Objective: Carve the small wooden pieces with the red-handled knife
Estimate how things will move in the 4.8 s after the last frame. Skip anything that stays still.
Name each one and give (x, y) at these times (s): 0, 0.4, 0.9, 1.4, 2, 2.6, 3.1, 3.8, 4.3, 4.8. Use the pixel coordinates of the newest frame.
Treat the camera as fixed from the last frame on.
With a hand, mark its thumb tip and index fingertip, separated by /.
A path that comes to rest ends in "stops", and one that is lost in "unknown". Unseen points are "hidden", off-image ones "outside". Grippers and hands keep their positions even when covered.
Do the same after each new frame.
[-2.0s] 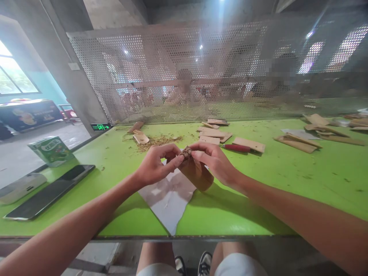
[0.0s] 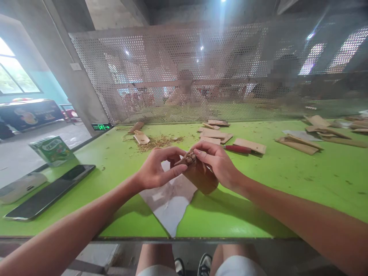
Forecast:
small curved bamboo piece: (200, 172) (199, 171) (200, 171) (200, 172) (199, 170) (183, 157) (174, 156) (175, 156) (174, 157) (179, 157)
red-handled knife: (235, 149) (235, 149) (235, 149) (235, 149) (235, 149) (235, 149) (232, 147) (223, 137) (207, 140) (204, 148)
left hand: (187, 168)/(189, 160) (187, 167)/(186, 161) (186, 163)/(187, 150) (185, 161)/(186, 159) (187, 167)/(187, 160) (172, 140)/(171, 146) (174, 142)/(172, 146) (180, 156)/(177, 138) (181, 156)/(181, 148) (183, 162)/(185, 145)
right hand: (193, 151)/(190, 154) (195, 150)/(189, 148) (197, 150)/(190, 148) (196, 151)/(190, 152) (197, 152)/(192, 152) (204, 144)/(201, 143) (238, 152)/(234, 151) (221, 143)/(222, 145) (202, 148)/(205, 147) (197, 155)/(205, 157)

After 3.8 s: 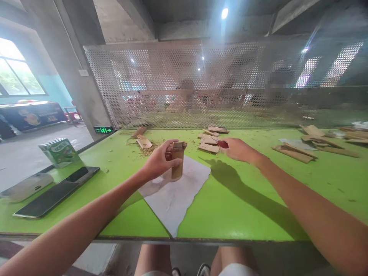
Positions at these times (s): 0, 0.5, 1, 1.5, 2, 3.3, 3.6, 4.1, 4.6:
small curved bamboo piece: (177, 161) (176, 162) (181, 162) (182, 163) stops
red-handled knife: (223, 144) (208, 146) (205, 154) (213, 155) (207, 155) (203, 163) (203, 163) (202, 164) (204, 161)
left hand: (182, 161)/(179, 144) (183, 160)/(182, 153) (184, 166)/(187, 150) (185, 166)/(187, 150) (185, 167)/(187, 152) (188, 173)/(183, 177) (187, 173)/(186, 176) (188, 172)/(188, 170) (187, 171)/(186, 167)
right hand: (221, 149)/(222, 151) (203, 154)/(206, 153) (198, 160)/(205, 162) (208, 141)/(206, 146) (206, 140)/(202, 143) (197, 167)/(207, 172) (195, 166)/(206, 171) (192, 170)/(202, 175) (197, 164)/(207, 170)

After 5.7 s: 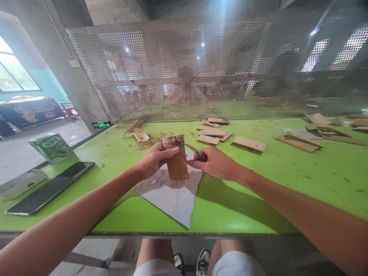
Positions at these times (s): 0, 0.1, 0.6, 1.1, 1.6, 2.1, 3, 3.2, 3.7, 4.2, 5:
small curved bamboo piece: (177, 158) (176, 158) (176, 158) (177, 152) (179, 150) (177, 146) (178, 147) (180, 149) (180, 150) (180, 150) (183, 151)
left hand: (181, 149)/(183, 152) (180, 150)/(183, 152) (180, 152)/(184, 153) (185, 154)/(187, 150) (185, 163)/(189, 154) (185, 163)/(188, 144) (185, 163)/(183, 153) (184, 164)/(182, 157) (184, 162)/(185, 156) (186, 162)/(183, 157) (186, 160)/(184, 156)
right hand: (186, 163)/(202, 166) (186, 163)/(202, 166) (191, 167)/(201, 168) (194, 158)/(204, 163) (190, 160)/(202, 164) (184, 167)/(195, 171) (184, 170)/(197, 177) (181, 171)/(198, 176) (182, 166)/(194, 175) stops

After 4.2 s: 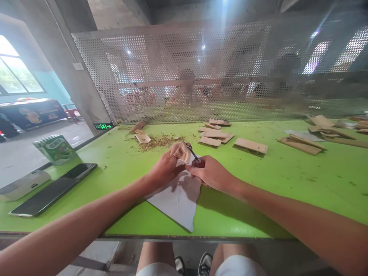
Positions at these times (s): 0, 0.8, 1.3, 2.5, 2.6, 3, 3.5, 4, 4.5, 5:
red-handled knife: (198, 161) (200, 160) (199, 161) (201, 156) (201, 155) (201, 156) (202, 154) (196, 161) stops
left hand: (188, 164)/(185, 159) (188, 162)/(186, 159) (189, 164)/(180, 165) (187, 162)/(183, 164) (187, 161)/(185, 161) (188, 160)/(180, 167) (182, 159)/(180, 164) (184, 158)/(183, 157) (184, 160)/(183, 158) unknown
right hand: (185, 169)/(194, 178) (186, 169)/(196, 179) (193, 169)/(199, 176) (203, 168)/(199, 171) (204, 167)/(204, 170) (205, 166)/(207, 167) (205, 165)/(201, 170) (198, 181)/(191, 181) stops

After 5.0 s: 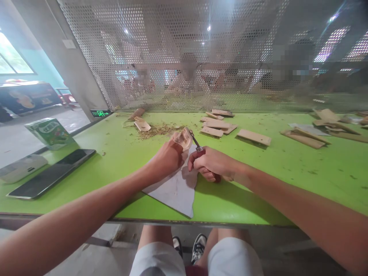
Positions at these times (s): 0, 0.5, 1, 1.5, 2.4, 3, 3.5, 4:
small curved bamboo piece: (180, 140) (179, 140) (183, 139) (181, 137) (181, 134) (172, 133) (174, 135) (177, 134)
red-handled knife: (200, 151) (197, 152) (199, 150) (198, 145) (197, 138) (213, 135) (207, 133) (195, 145)
right hand: (197, 172)/(191, 170) (195, 176)/(189, 175) (195, 171)/(190, 170) (199, 160)/(194, 164) (201, 150)/(203, 151) (216, 141)/(214, 144) (204, 147)/(198, 148) (189, 167)/(185, 165)

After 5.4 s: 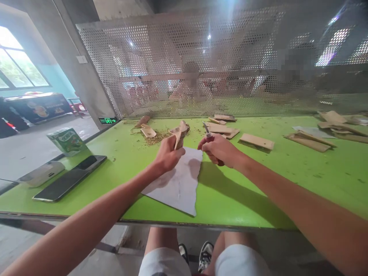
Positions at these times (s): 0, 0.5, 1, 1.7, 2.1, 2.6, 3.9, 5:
small curved bamboo piece: (180, 136) (182, 139) (183, 143) (177, 144) (179, 142) (182, 144) (182, 150) (179, 144)
red-handled knife: (209, 138) (198, 151) (198, 152) (195, 155) (194, 149) (197, 145) (193, 147) (198, 148)
left hand: (184, 152)/(180, 150) (182, 151)/(176, 152) (179, 155)/(177, 154) (178, 151)/(178, 150) (180, 156)/(175, 157) (188, 160)/(186, 162) (192, 159)/(192, 161) (189, 156)/(187, 150)
right hand: (203, 151)/(200, 150) (192, 170)/(188, 167) (195, 169)/(191, 168) (193, 177)/(188, 175) (194, 163)/(190, 168) (195, 160)/(194, 162) (194, 156)/(193, 146) (193, 165)/(201, 162)

